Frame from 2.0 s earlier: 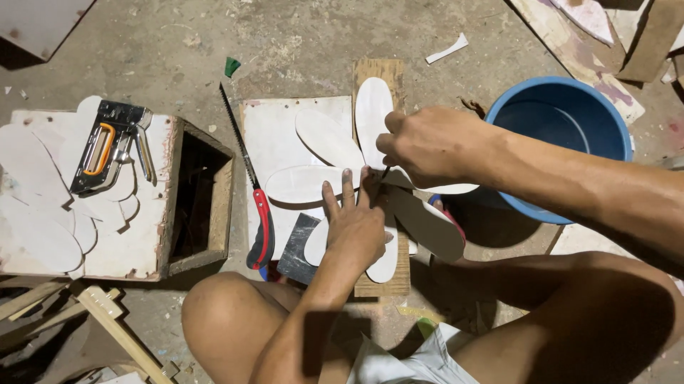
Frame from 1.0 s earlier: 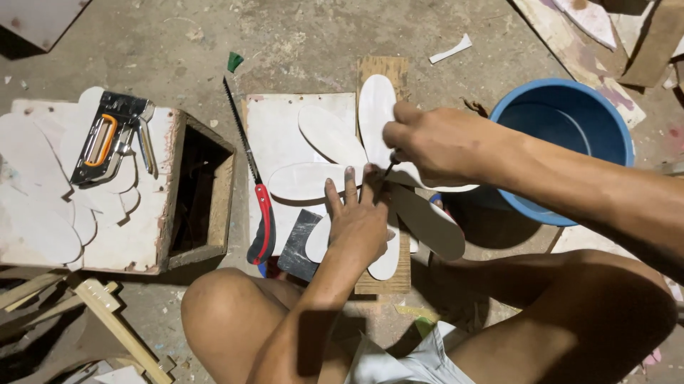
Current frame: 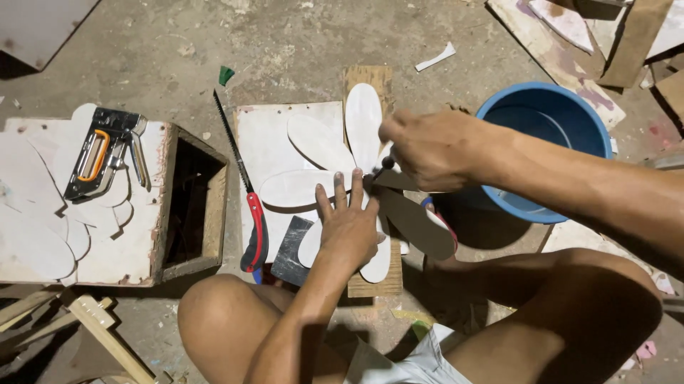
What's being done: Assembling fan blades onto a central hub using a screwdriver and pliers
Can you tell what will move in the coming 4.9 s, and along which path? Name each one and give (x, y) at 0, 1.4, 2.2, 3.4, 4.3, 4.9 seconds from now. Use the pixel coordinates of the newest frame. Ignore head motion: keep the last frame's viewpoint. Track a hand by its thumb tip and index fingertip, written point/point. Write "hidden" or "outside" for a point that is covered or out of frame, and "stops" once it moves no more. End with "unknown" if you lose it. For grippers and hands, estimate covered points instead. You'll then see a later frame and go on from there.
black screwdriver: (387, 163) (383, 161) (387, 161) (375, 162) (374, 162) (370, 166)
right hand: (406, 160)/(395, 140) (378, 145)/(402, 136) (401, 153)/(397, 139) (384, 158)/(384, 145) (384, 156)/(386, 148) (378, 152)/(385, 140)

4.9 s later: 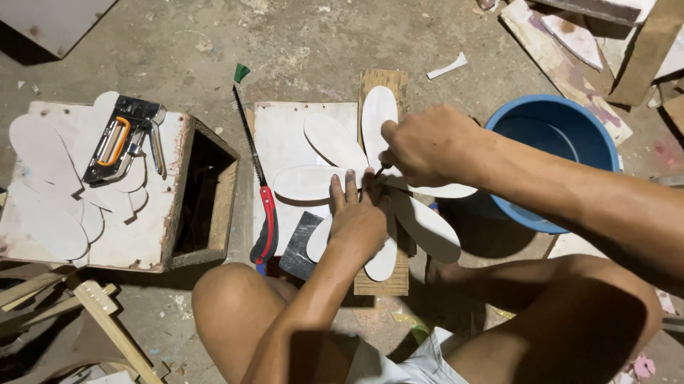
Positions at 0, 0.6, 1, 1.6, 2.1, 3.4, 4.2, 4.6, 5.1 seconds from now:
right hand: (393, 152)/(400, 141) (391, 160)/(394, 138) (379, 156)/(396, 148) (389, 150)/(394, 142) (391, 159)/(393, 144) (398, 158)/(387, 148) (395, 162)/(387, 142) (386, 150)/(403, 140) (400, 161)/(400, 150)

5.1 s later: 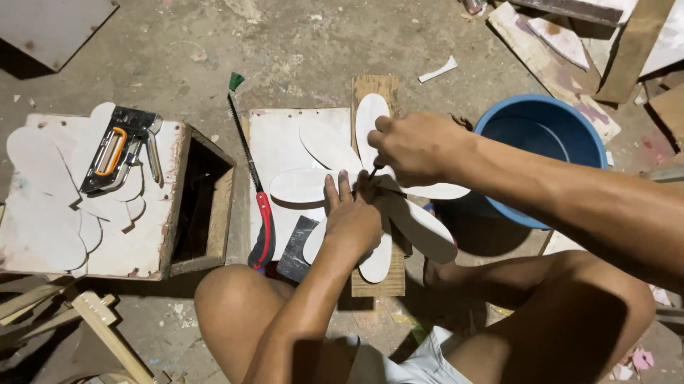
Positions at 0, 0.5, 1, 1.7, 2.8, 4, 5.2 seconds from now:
black screwdriver: (378, 163) (376, 167) (370, 171) (376, 170) (361, 174) (387, 149) (397, 173)
left hand: (378, 232)/(372, 207) (371, 233)/(378, 195) (369, 230)/(374, 202) (368, 233)/(375, 202) (376, 232)/(385, 199) (376, 232)/(373, 209) (378, 229)/(377, 196)
right hand: (392, 161)/(392, 150) (391, 171)/(388, 151) (363, 157)/(389, 156) (386, 159)/(399, 157) (364, 149)/(370, 136) (395, 147)/(411, 142) (411, 171)/(408, 171)

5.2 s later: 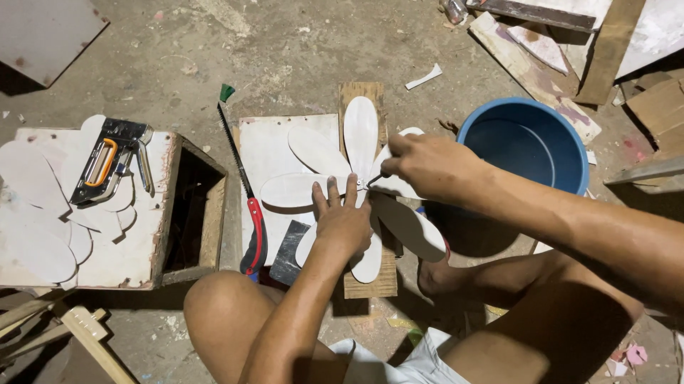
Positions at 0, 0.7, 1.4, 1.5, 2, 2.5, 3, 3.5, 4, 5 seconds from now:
left hand: (368, 231)/(366, 199) (365, 232)/(360, 214) (362, 236)/(363, 203) (362, 237)/(364, 204) (364, 234)/(365, 202) (364, 234)/(362, 213) (368, 230)/(363, 208) (366, 236)/(363, 205) stops
right hand: (396, 172)/(393, 172) (383, 169)/(390, 163) (392, 169)/(381, 156) (395, 170)/(381, 161) (378, 160)/(398, 152) (387, 161)/(383, 155) (400, 174)/(387, 156) (374, 157)/(393, 147) (378, 167)/(376, 162) (381, 152)/(411, 154)

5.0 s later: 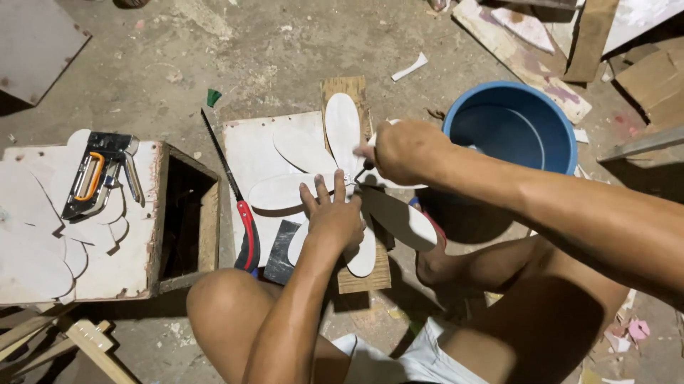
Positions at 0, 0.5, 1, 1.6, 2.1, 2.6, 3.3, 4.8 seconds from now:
black screwdriver: (368, 164) (357, 174) (359, 165) (363, 170) (361, 157) (358, 163) (353, 163) (345, 161)
left hand: (360, 223)/(354, 199) (354, 229)/(353, 200) (357, 231)/(352, 204) (361, 223)/(353, 200) (358, 225)/(353, 201) (359, 223)/(354, 201) (356, 227)/(351, 205) (349, 232)/(348, 206)
right hand: (361, 147)/(391, 146) (353, 150)/(373, 149) (364, 160)/(361, 150) (368, 167)/(371, 151) (366, 146)/(381, 141) (367, 161)/(367, 150) (367, 162)/(363, 149) (350, 152)/(343, 151)

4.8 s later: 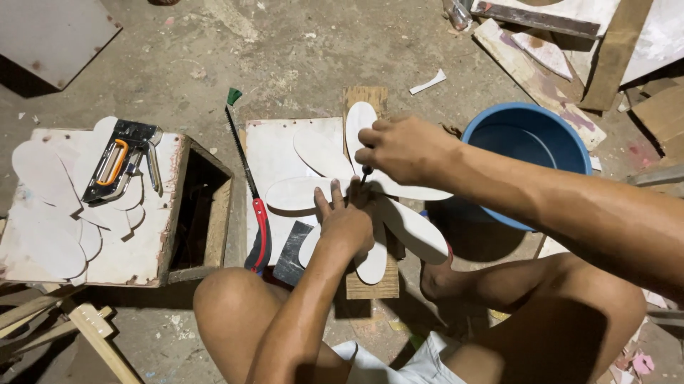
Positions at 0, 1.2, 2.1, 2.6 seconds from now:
right hand: (373, 160)/(365, 159) (360, 150)/(382, 162) (380, 159)/(383, 146) (366, 151)/(385, 167)

